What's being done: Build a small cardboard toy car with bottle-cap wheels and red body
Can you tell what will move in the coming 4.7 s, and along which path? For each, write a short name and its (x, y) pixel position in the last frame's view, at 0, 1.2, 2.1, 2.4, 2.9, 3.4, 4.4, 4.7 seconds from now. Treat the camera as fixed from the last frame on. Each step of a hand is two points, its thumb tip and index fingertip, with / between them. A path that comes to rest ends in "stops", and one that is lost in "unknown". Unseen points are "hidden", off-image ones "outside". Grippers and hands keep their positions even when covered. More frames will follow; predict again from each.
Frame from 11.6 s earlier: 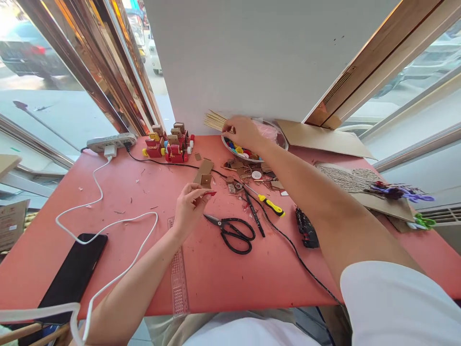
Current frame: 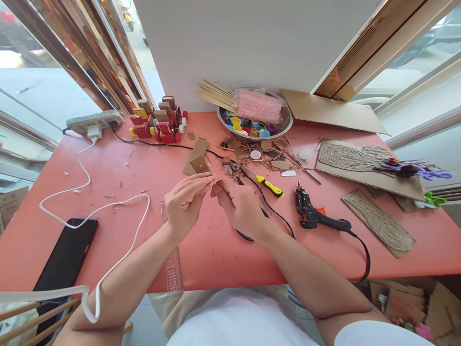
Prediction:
folded red and brown cardboard piece: (202, 168) (204, 171) (180, 157) (182, 158) (185, 161) (190, 165) (195, 162) (218, 159)
thin pink plastic straw: (218, 182) (217, 181) (205, 203) (217, 214) stops
yellow and black screwdriver: (268, 185) (268, 185) (268, 185) (268, 185) (263, 181) (267, 180) (223, 201) (229, 196)
left hand: (207, 184)/(218, 181) (205, 182)/(217, 180) (176, 164)/(172, 165) (178, 161)/(172, 165) (183, 165)/(174, 167) (188, 166)/(182, 165) (203, 182)/(214, 180) (195, 181)/(194, 178)
right hand: (209, 185)/(207, 198) (206, 182)/(209, 198) (201, 203)/(204, 212) (231, 184)/(229, 188) (259, 187)/(256, 191) (267, 185)/(263, 180) (222, 202)/(213, 194) (227, 200)/(222, 199)

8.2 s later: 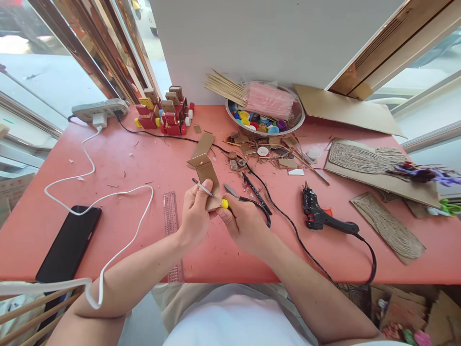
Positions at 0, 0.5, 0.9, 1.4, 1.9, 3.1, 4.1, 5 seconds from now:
folded red and brown cardboard piece: (207, 178) (205, 171) (213, 174) (207, 180) (208, 175) (204, 167) (228, 182) (211, 179)
yellow and black screwdriver: (226, 205) (226, 202) (228, 207) (229, 203) (227, 208) (228, 202) (256, 196) (233, 194)
left hand: (230, 176)/(199, 205) (229, 159)/(204, 196) (227, 165)/(203, 201) (226, 171)/(201, 202) (235, 174)/(201, 207) (219, 161)/(201, 188) (236, 183)/(220, 190) (203, 167)/(203, 173)
right hand: (211, 205)/(215, 215) (215, 202)/(221, 216) (214, 209)/(221, 219) (215, 202)/(219, 211) (215, 209)/(221, 221) (219, 197)/(228, 216) (229, 198)/(237, 208) (225, 196)/(217, 195)

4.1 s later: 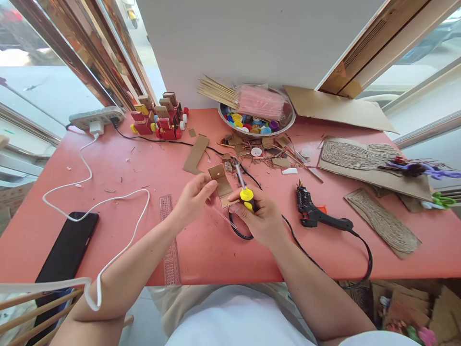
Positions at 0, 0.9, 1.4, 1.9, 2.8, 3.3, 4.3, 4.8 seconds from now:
folded red and brown cardboard piece: (221, 184) (205, 181) (213, 190) (216, 201) (216, 204) (219, 207) (180, 167) (185, 174)
thin pink plastic straw: (222, 214) (222, 214) (222, 214) (222, 214) (222, 214) (222, 214) (222, 214) (207, 180)
yellow and black screwdriver: (247, 196) (227, 196) (231, 195) (227, 197) (224, 192) (226, 190) (257, 190) (257, 190)
left hand: (228, 184)/(214, 192) (197, 170)/(197, 175) (208, 182)/(218, 176) (207, 185)/(225, 179) (207, 181)/(221, 178) (214, 184)/(227, 180) (177, 156)/(179, 156) (195, 165)/(194, 163)
right hand: (221, 199)/(230, 209) (219, 197)/(213, 196) (225, 199)/(219, 191) (222, 198)/(213, 196) (219, 197)/(218, 193) (225, 195)/(221, 193) (226, 199)/(218, 193) (208, 187)/(200, 174)

